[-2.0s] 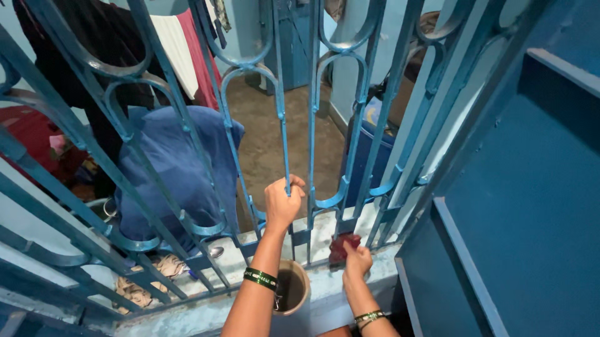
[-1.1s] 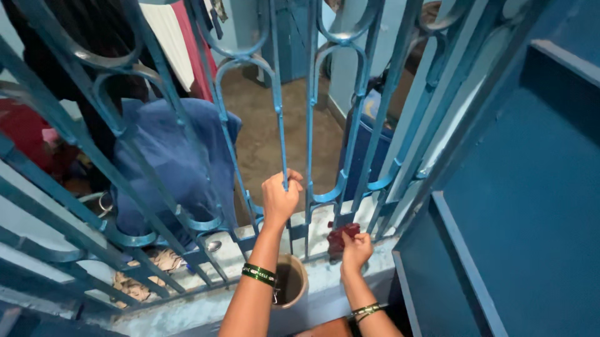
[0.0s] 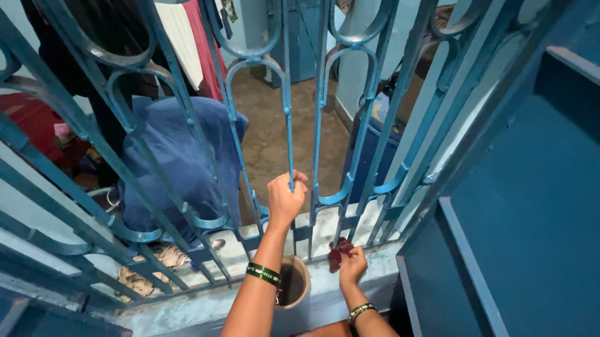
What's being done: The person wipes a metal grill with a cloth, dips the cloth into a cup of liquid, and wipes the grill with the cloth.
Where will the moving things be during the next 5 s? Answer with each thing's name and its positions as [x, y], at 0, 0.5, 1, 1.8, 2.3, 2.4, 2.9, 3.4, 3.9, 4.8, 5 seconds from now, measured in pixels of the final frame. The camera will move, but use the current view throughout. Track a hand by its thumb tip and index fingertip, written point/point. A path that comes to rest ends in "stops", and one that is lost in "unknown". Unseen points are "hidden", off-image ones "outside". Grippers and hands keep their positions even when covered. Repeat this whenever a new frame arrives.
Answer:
maroon cleaning cloth: [338, 252] [342, 245] [343, 246] [332, 248] [336, 243] [337, 247] [344, 227] [342, 209] [332, 220] [363, 147] [369, 95]
right hand: [339, 246]/[348, 250] [345, 237]/[354, 240] [343, 250]/[350, 246] [335, 258]/[333, 244] [328, 258]/[325, 243] [327, 263]/[325, 252] [337, 241]/[331, 228] [351, 220]/[345, 201] [342, 233]/[338, 223] [358, 156]/[377, 135] [361, 100]/[396, 72]

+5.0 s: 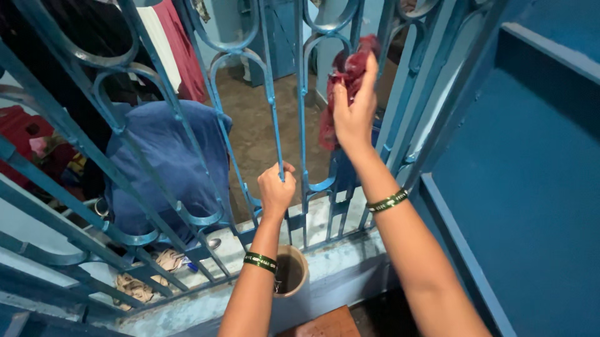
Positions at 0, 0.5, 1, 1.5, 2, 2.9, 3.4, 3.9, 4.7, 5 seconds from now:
maroon cleaning cloth: [346, 82] [329, 185] [343, 50] [327, 185] [343, 81] [340, 148] [336, 155] [329, 193] [331, 178] [331, 186]
right hand: [339, 88]/[370, 58] [335, 181]/[338, 167] [347, 34]/[374, 3] [331, 180]/[335, 167] [339, 78]/[359, 53] [340, 147]/[349, 126] [336, 148]/[340, 137] [336, 186]/[337, 172] [341, 172]/[337, 160] [338, 181]/[334, 172]

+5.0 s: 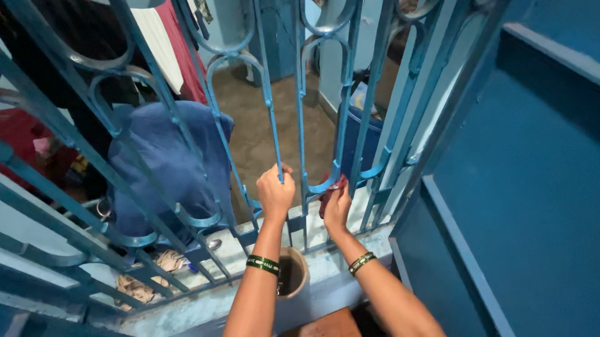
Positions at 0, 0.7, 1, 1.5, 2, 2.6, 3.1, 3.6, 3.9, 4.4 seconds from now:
maroon cleaning cloth: [331, 191] [333, 154] [328, 198] [340, 61] [331, 157] [354, 123] [362, 90] [374, 72] [381, 36] [354, 152]
right hand: [337, 185]/[334, 177] [334, 152]/[336, 141] [331, 192]/[333, 183] [339, 66]/[359, 40] [330, 160]/[339, 148] [364, 141]/[361, 125] [353, 114]/[350, 97] [361, 105]/[356, 76] [363, 73]/[361, 47] [344, 170]/[339, 152]

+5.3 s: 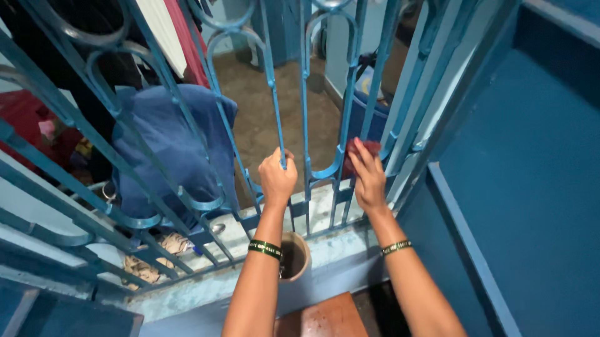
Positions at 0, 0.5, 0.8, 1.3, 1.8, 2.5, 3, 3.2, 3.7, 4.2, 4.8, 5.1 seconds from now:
maroon cleaning cloth: [361, 154] [378, 148] [367, 150] [379, 152] [366, 172] [342, 188] [338, 189] [346, 171] [304, 81] [304, 164] [306, 87] [321, 106]
left hand: [289, 159]/[290, 157] [288, 159]/[289, 156] [286, 159]/[288, 157] [288, 159]/[289, 157] [286, 158]/[288, 157] [287, 157]/[293, 156] [287, 159]/[292, 156] [288, 159]/[287, 147] [235, 159]/[198, 143] [223, 155]/[215, 141] [223, 160]/[216, 147] [224, 160]/[216, 147]
right hand: [360, 169]/[351, 152] [371, 171]/[366, 153] [364, 162]/[367, 142] [374, 176]/[368, 156] [363, 189]/[362, 172] [334, 200]/[338, 182] [340, 197]/[341, 178] [351, 180]/[352, 160] [303, 91]/[324, 62] [304, 162]/[310, 141] [318, 77]/[308, 75] [311, 117]/[333, 94]

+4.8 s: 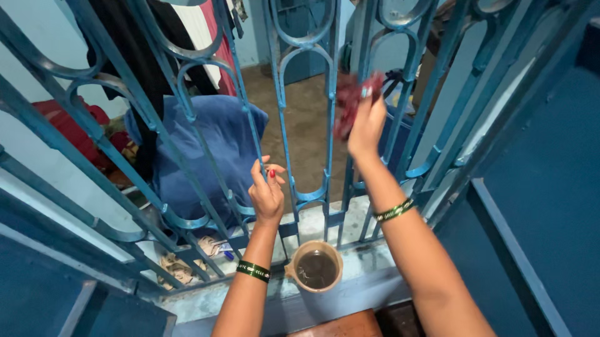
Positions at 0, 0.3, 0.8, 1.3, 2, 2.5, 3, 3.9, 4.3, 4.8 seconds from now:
maroon cleaning cloth: [354, 101] [371, 119] [355, 37] [353, 27] [348, 90] [345, 182] [349, 186] [347, 207] [360, 214] [356, 198]
right hand: [368, 91]/[355, 90] [362, 129]/[383, 107] [351, 50]/[376, 1] [343, 55]/[366, 7] [350, 90]/[359, 70] [346, 187]/[345, 170] [355, 198]/[354, 173] [354, 200]/[356, 192] [366, 229]/[361, 207] [353, 215]/[351, 193]

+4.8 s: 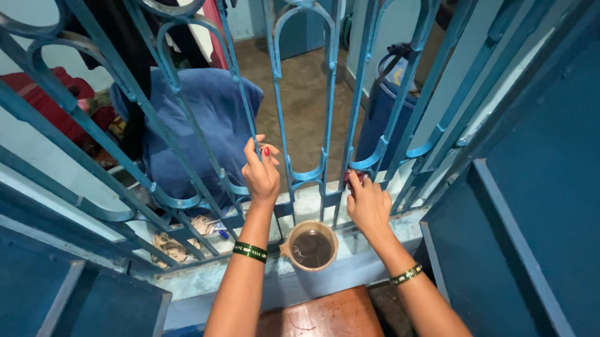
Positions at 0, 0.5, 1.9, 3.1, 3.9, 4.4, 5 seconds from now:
maroon cleaning cloth: [354, 178] [353, 180] [350, 180] [358, 203] [333, 204] [341, 197] [341, 222]
left hand: [266, 146]/[259, 134] [267, 146]/[261, 134] [266, 144]/[259, 132] [266, 145]/[259, 133] [265, 145]/[259, 133] [263, 146]/[256, 133] [278, 224]/[255, 208]
right hand: [351, 194]/[350, 172] [355, 192]/[349, 167] [362, 202]/[350, 171] [366, 214]/[360, 189] [343, 208]/[336, 190] [348, 195]/[338, 184] [346, 228]/[343, 212]

